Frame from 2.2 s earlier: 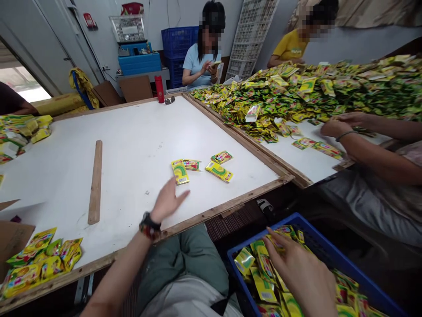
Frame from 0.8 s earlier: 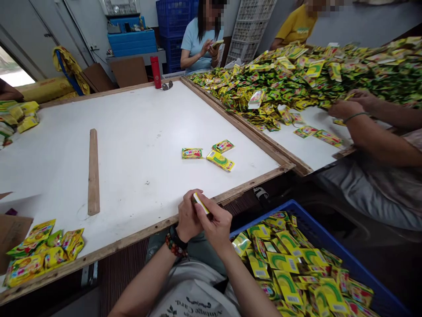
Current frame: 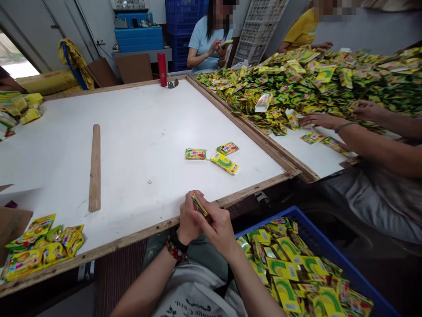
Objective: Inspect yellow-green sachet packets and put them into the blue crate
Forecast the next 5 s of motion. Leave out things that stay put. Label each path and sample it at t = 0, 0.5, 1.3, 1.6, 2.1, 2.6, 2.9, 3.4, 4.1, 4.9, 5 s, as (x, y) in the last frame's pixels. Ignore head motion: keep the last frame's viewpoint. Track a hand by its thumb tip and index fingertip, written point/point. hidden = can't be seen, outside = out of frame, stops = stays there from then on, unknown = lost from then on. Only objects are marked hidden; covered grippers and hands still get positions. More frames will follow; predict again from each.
yellow-green sachet packet: (225, 164) (225, 164) (223, 159) (216, 204) (202, 203) (202, 209) hidden hidden hidden hidden hidden
yellow-green sachet packet: (228, 149) (228, 149) (228, 149) (228, 149) (228, 149) (228, 149) (228, 149) (208, 159) (211, 204) hidden hidden
yellow-green sachet packet: hidden hidden hidden hidden hidden hidden hidden hidden (237, 175) (225, 180) (227, 185)
left hand: (208, 209)/(200, 195) (206, 209)/(198, 191) (203, 204)/(207, 197) (213, 209)/(204, 184) (209, 214)/(198, 194) (210, 218)/(207, 200) (212, 210)/(211, 201) (208, 201)/(189, 182) unknown
right hand: (195, 210)/(193, 191) (197, 205)/(190, 189) (237, 168)/(224, 160) (220, 191)/(211, 188) (197, 210)/(192, 199) (208, 216)/(200, 200) (255, 199)/(256, 190) (220, 157)/(218, 161) (207, 210)/(201, 199) (276, 237)/(277, 228) (271, 241)/(273, 228)

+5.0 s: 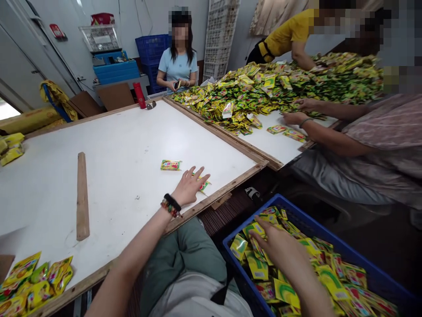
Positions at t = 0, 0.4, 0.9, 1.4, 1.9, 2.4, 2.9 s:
yellow-green sachet packet: (203, 186) (188, 182) (177, 210) (178, 208) (177, 208) (222, 223) hidden
left hand: (193, 193)/(208, 180) (191, 189)/(186, 175) (187, 213)/(177, 201) (189, 210)/(178, 200) (187, 210)/(179, 202) (195, 216)/(193, 196) (179, 175)/(175, 166)
right hand: (251, 229)/(253, 218) (204, 205)/(198, 196) (174, 216)/(168, 204) (180, 203)/(173, 197) (180, 204)/(173, 197) (224, 216)/(219, 209) (229, 223)/(226, 214)

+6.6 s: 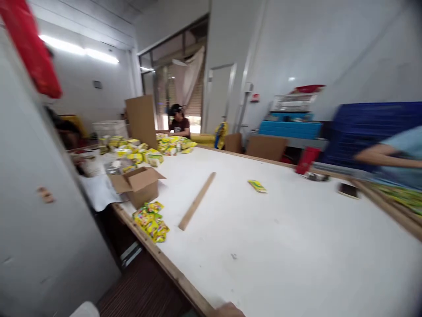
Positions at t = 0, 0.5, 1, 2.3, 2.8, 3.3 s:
flat wooden stick: (198, 201) (198, 201) (198, 201) (274, 198) (250, 215) (209, 203)
yellow-green sachet packet: (257, 186) (257, 186) (257, 186) (316, 221) outside outside
yellow-green sachet packet: hidden hidden (301, 183) (340, 217) hidden outside

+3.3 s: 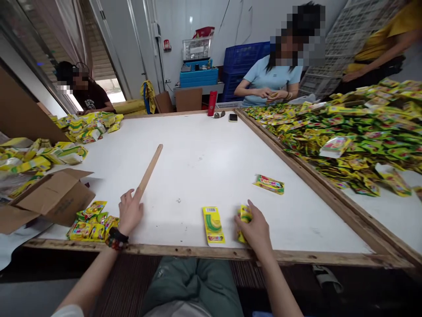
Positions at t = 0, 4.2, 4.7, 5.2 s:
yellow-green sachet packet: (270, 184) (270, 184) (240, 203) (234, 227)
yellow-green sachet packet: hidden (219, 141) (203, 180) (203, 232)
left hand: (143, 202)/(143, 188) (222, 146)/(222, 139) (208, 184)/(206, 168) (211, 243)/(198, 222)

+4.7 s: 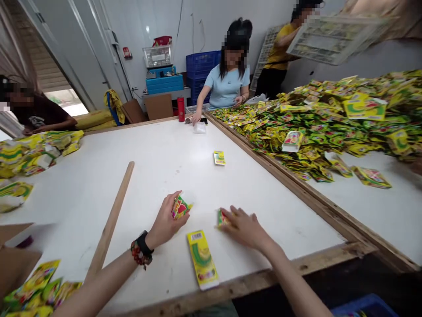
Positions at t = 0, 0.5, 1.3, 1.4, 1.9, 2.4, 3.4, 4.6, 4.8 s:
yellow-green sachet packet: (202, 258) (202, 258) (202, 258) (202, 258) (191, 270) (192, 303) hidden hidden hidden
yellow-green sachet packet: (226, 218) (224, 256) (224, 256) (224, 256) (224, 256) (224, 256) (224, 256) (200, 303) (195, 269)
yellow-green sachet packet: (181, 207) (189, 288) (186, 307) outside hidden hidden hidden hidden hidden
left hand: (187, 212)/(182, 191) (201, 296)/(181, 269) (204, 314)/(191, 277) (201, 310)/(199, 273) (187, 278)/(204, 268) (199, 306)/(183, 279) (209, 312)/(208, 292) unknown
right hand: (223, 219)/(223, 206) (184, 293)/(173, 275) outside/(183, 291) outside/(231, 304) (200, 284)/(191, 264) (188, 302)/(182, 287) outside outside/(196, 298) (202, 282)/(197, 263)

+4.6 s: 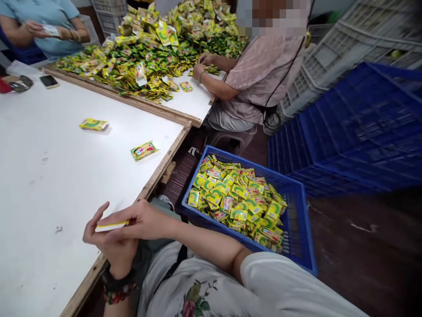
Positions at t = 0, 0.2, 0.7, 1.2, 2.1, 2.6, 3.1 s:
yellow-green sachet packet: (112, 226) (108, 215) (116, 217) (133, 213) hidden hidden hidden
yellow-green sachet packet: (144, 151) (144, 151) (144, 151) (144, 151) (121, 205) (131, 211) (118, 219)
right hand: (104, 233)/(95, 227) (102, 215)/(95, 209) (108, 228)/(92, 209) (132, 217)/(115, 214) (127, 210)/(97, 198) (115, 212)/(111, 200) (110, 225)/(99, 224)

